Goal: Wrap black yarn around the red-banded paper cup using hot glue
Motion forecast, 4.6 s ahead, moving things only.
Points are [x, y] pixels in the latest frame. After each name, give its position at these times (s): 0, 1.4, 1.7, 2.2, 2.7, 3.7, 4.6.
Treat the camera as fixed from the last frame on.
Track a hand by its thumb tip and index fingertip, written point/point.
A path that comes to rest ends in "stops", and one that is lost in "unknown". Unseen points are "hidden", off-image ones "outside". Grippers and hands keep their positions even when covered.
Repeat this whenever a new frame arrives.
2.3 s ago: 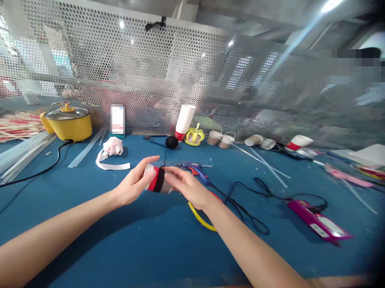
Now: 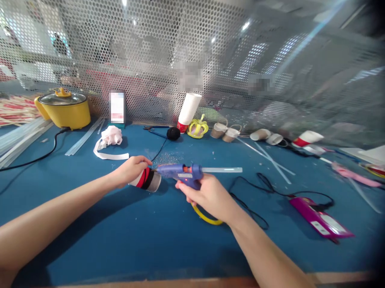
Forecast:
blue hot glue gun: [182, 173] [175, 192] [176, 193] [182, 182] [183, 182] [177, 192] [183, 175]
left hand: [147, 164]/[152, 166] [146, 165]/[152, 166] [147, 165]/[152, 165] [150, 166]/[156, 163] [151, 167]/[157, 162] [147, 164]/[153, 161] [151, 166]/[156, 154]
right hand: [179, 184]/[179, 187] [176, 195]/[180, 201] [177, 196]/[177, 200] [181, 188]/[181, 190] [181, 189]/[182, 191] [179, 196]/[178, 199] [181, 185]/[186, 193]

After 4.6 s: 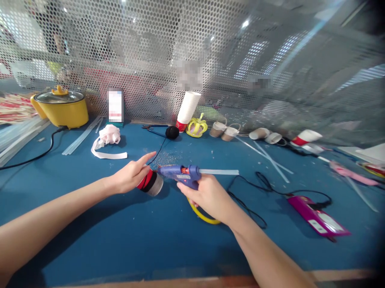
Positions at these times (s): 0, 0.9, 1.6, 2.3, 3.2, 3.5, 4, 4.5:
red-banded paper cup: [150, 182] [150, 177] [156, 173] [150, 185] [160, 186] [161, 184] [161, 187] [157, 182]
blue hot glue gun: [182, 174] [197, 161] stops
black yarn strand: [160, 150] [160, 150] [160, 150] [161, 159] [163, 161] [163, 162] [163, 168] [161, 165]
left hand: [149, 165]/[155, 153] [148, 163]/[153, 150] [149, 167]/[153, 144] [153, 165]/[152, 154] [156, 170]/[157, 147] [153, 176]/[158, 147] [153, 180]/[165, 153] [153, 166]/[160, 149]
right hand: [179, 184]/[185, 192] [189, 169]/[193, 169] [166, 146]/[165, 161] [165, 140]/[161, 149] [163, 143]/[161, 153] [159, 148]/[158, 159] [152, 160]/[158, 170] [147, 164]/[157, 174]

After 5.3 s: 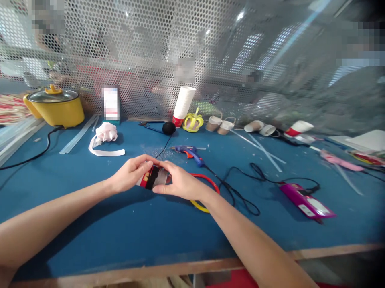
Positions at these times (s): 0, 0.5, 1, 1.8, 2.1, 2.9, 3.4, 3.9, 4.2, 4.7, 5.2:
blue hot glue gun: [190, 152] [189, 151] [199, 137] [175, 174] [173, 176] [171, 181] [172, 178] [175, 173] [175, 171] [175, 174] [175, 176]
left hand: [153, 162]/[159, 166] [149, 164]/[147, 168] [146, 160]/[145, 165] stops
right hand: [154, 191]/[151, 163] [196, 152]/[195, 150] [192, 146]/[193, 146] [173, 183]/[176, 190] [173, 184]/[174, 188] [173, 187]/[175, 191] [173, 186]/[172, 188] [173, 183]/[181, 194] [173, 182]/[184, 195] [174, 185]/[183, 197] [173, 186]/[178, 193]

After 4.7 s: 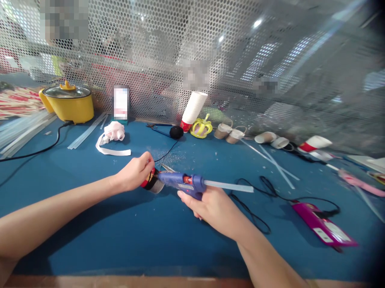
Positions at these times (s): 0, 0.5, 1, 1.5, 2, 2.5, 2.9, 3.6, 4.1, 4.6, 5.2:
blue hot glue gun: [185, 182] [184, 185] [188, 177] [188, 176] [188, 176] [179, 190] [177, 192] [186, 176] [204, 155] [193, 155] hidden
left hand: [153, 161]/[150, 167] [153, 161]/[151, 166] [155, 164]/[151, 169] [155, 164]/[151, 169] [155, 164]/[152, 169] [152, 160]/[149, 165] [152, 160]/[149, 165] [155, 164]/[151, 169] [154, 162]/[151, 168] [152, 160]/[150, 165] [155, 164]/[156, 162]
right hand: [181, 192]/[189, 206] [180, 193]/[184, 202] [181, 186]/[184, 195] [181, 186]/[186, 197] [181, 186]/[187, 197] [177, 196]/[177, 199] [178, 197]/[178, 198] [180, 186]/[187, 197] [197, 161]/[198, 162] [193, 156]/[199, 162] [169, 146]/[168, 153]

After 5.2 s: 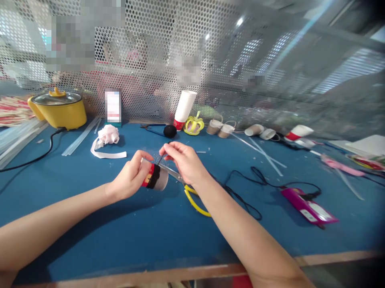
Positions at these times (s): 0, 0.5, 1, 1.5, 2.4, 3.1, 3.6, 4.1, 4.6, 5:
red-banded paper cup: [155, 177] [155, 185] [159, 186] [160, 185] [152, 173] [157, 184] [154, 183] [152, 181] stops
blue hot glue gun: hidden hidden [191, 156] [191, 156] [191, 156] [191, 156] [190, 155] [199, 147] [183, 176] [180, 179]
black yarn strand: [161, 158] [163, 162] [161, 165] [160, 167] [163, 160] [164, 154] stops
left hand: [149, 163]/[151, 162] [153, 168]/[153, 167] [155, 171]/[155, 171] [153, 173]/[154, 173] [149, 155]/[148, 153] [157, 169]/[160, 171] [154, 168]/[151, 174] [151, 165]/[149, 170] [150, 164]/[150, 168] [150, 165]/[150, 167]
right hand: [162, 145]/[161, 152] [165, 147]/[164, 155] [161, 153]/[162, 161] [156, 159]/[160, 168] [161, 149]/[163, 169] [160, 176]/[150, 168] [194, 155]/[193, 154] [194, 156]/[194, 155] [178, 184]/[182, 190] [179, 187]/[177, 188]

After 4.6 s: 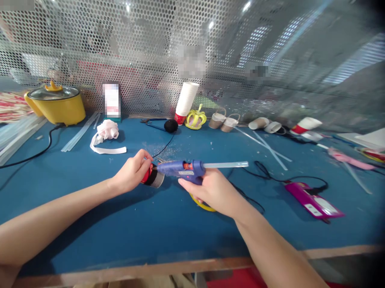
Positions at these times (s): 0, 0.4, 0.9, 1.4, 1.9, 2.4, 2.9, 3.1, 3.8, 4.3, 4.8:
blue hot glue gun: [185, 170] [181, 174] [179, 180] [180, 180] [186, 172] [186, 170] [188, 169] [186, 167] [185, 172] [179, 181] [180, 178]
left hand: [150, 159]/[151, 163] [150, 160]/[151, 162] [149, 160]/[151, 161] [151, 160]/[152, 161] [152, 162]/[154, 163] [151, 164]/[154, 163] [151, 165]/[157, 160] [152, 166]/[158, 161] [151, 162]/[155, 157] stops

